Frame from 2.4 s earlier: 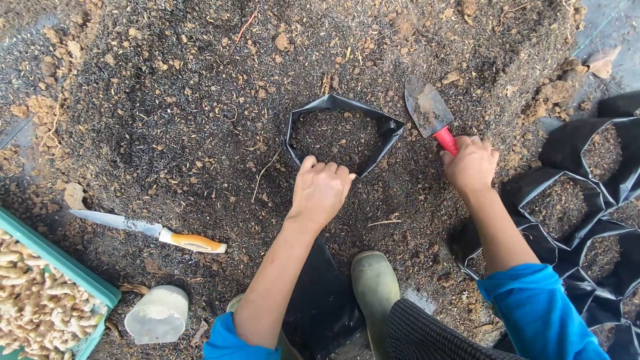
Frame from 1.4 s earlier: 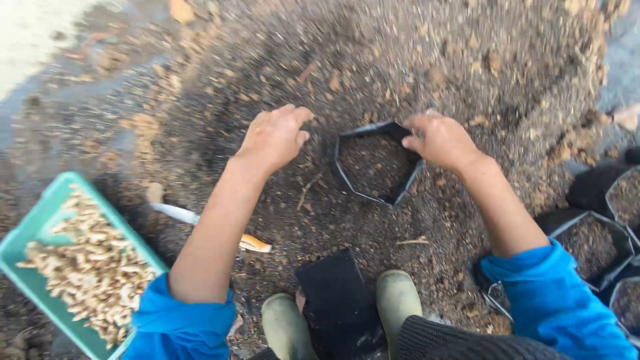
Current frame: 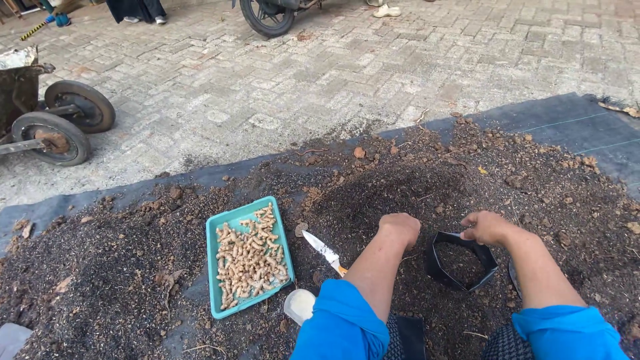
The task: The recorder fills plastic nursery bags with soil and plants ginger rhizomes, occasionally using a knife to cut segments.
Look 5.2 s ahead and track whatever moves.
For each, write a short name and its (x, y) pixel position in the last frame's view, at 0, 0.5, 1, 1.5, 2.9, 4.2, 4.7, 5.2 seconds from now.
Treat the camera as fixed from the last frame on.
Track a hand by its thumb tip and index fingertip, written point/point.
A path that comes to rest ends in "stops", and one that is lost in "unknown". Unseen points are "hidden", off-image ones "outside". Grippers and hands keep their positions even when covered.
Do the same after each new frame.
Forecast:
garden trowel with red handle: (514, 275) (519, 285) (523, 293) (483, 244) (458, 255) (513, 274) (513, 274) (520, 313)
black nursery bag with soil: (460, 260) (457, 251) (443, 254) (443, 254) (446, 254) (446, 249) stops
left hand: (404, 244)/(408, 235) (418, 247)/(415, 235) (373, 237)/(372, 227) (354, 244)/(348, 228) (428, 269)/(429, 258) (430, 275)/(422, 274) (347, 247)/(349, 236) (355, 251)/(357, 243)
right hand: (462, 237)/(463, 225) (485, 226)/(507, 236) (513, 329)/(545, 326) (485, 263)/(495, 264) (472, 274)/(480, 268) (454, 276)/(446, 278) (439, 252)/(434, 239) (519, 330)/(536, 337)

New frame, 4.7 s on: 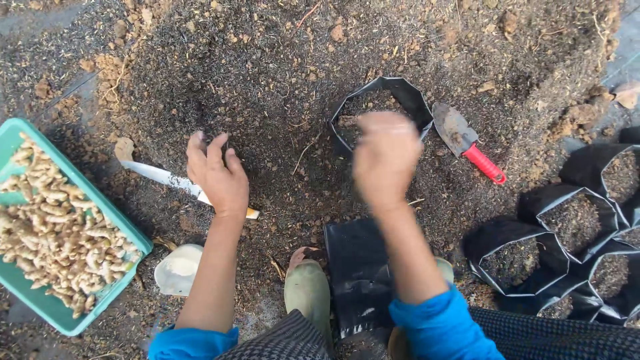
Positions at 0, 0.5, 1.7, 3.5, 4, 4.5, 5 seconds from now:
garden trowel with red handle: (467, 145) (449, 147) (372, 165) (484, 215) stops
black nursery bag with soil: (380, 115) (380, 115) (380, 115) outside outside outside outside
left hand: (227, 154)/(223, 136) (242, 155)/(240, 141) (252, 173)/(253, 161) outside outside outside outside
right hand: (368, 138)/(361, 123) (445, 162)/(458, 160) (378, 192)/(390, 175) unknown

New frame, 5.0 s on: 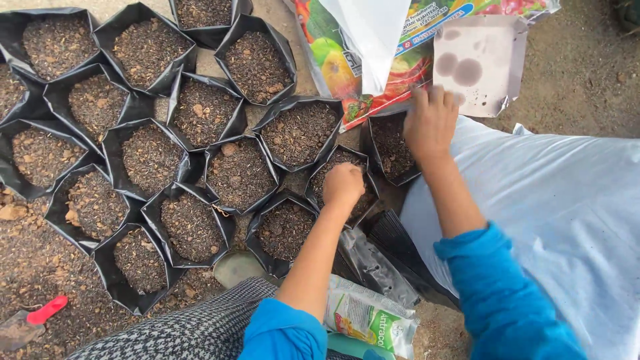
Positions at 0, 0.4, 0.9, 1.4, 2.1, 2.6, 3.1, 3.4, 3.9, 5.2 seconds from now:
black nursery bag with soil: (396, 146) (374, 155) (381, 179) hidden hidden hidden hidden hidden hidden hidden
left hand: (358, 169)/(360, 178) (279, 175)/(285, 175) outside outside outside outside outside outside outside unknown
right hand: (405, 111)/(408, 101) (365, 192)/(367, 189) (320, 196)/(323, 185) outside/(79, 357) outside outside outside outside outside outside

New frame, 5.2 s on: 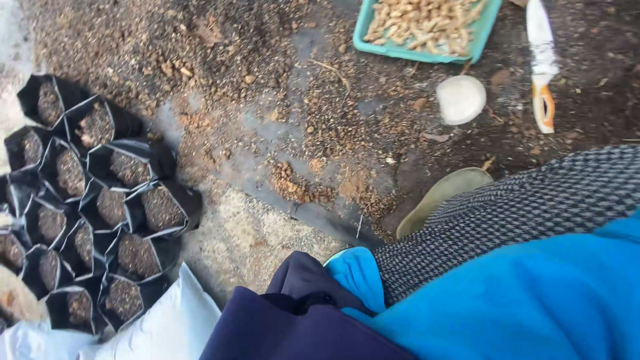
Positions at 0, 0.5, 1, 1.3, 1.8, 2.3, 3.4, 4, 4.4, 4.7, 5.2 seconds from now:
right hand: (604, 166)/(599, 166) (555, 121)/(553, 121) outside outside outside outside outside outside outside outside outside

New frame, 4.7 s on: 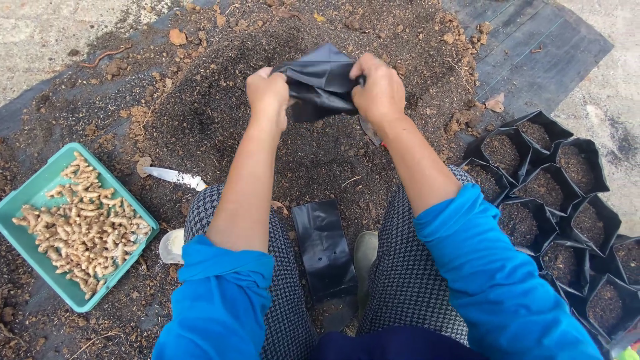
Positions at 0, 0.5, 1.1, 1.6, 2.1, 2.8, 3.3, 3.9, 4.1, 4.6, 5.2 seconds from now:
empty black nursery bag: (318, 85) (329, 72) (332, 61) (331, 28) (305, 40) (318, 79) (311, 94) (314, 67) (319, 77) (317, 121) (336, 100)
left hand: (285, 70)/(289, 68) (267, 58)/(286, 59) (260, 25)/(281, 39) (274, 34)/(301, 57) (242, 25)/(252, 32) (315, 76)/(289, 56) (280, 73)/(269, 68) (301, 91)/(286, 60) (259, 92)/(239, 50) (298, 86)/(295, 82) (305, 66)/(304, 72)
right hand: (357, 92)/(358, 71) (377, 54)/(358, 49) (397, 18)/(371, 21) (330, 55)/(326, 59) (313, 83)/(333, 96) (338, 53)/(320, 64) (324, 70)/(346, 26) (346, 61)/(364, 60) (376, 63)/(387, 64) (341, 102)/(354, 85) (369, 82)/(363, 50)

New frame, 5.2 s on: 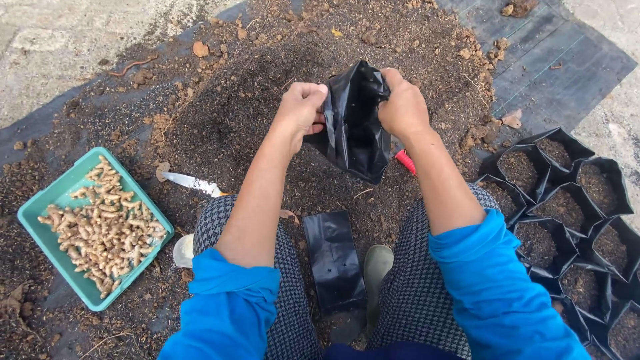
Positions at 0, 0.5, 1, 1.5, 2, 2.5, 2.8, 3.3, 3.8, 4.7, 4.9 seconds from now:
empty black nursery bag: (353, 120) (340, 109) (345, 115) (340, 132) (336, 131) (342, 109) (312, 105) (315, 89) (339, 79) (330, 108) (323, 108)
left hand: (325, 88)/(323, 92) (320, 100)/(322, 85) (324, 109)/(321, 107) (322, 87)/(305, 75) (320, 100)/(310, 82) (320, 108)/(319, 108) (269, 73)/(268, 71) (289, 68)/(283, 89) (297, 101)/(290, 83) (307, 119)/(298, 68) (280, 98)/(287, 76)
right hand: (386, 103)/(381, 73) (363, 75)/(367, 92) (382, 66)/(372, 80) (351, 85)/(340, 100) (347, 83)/(346, 98) (371, 73)/(358, 81) (334, 105)/(322, 107) (342, 89)/(336, 102) (353, 75)/(349, 78) (371, 97)/(367, 82) (372, 96)/(359, 87)

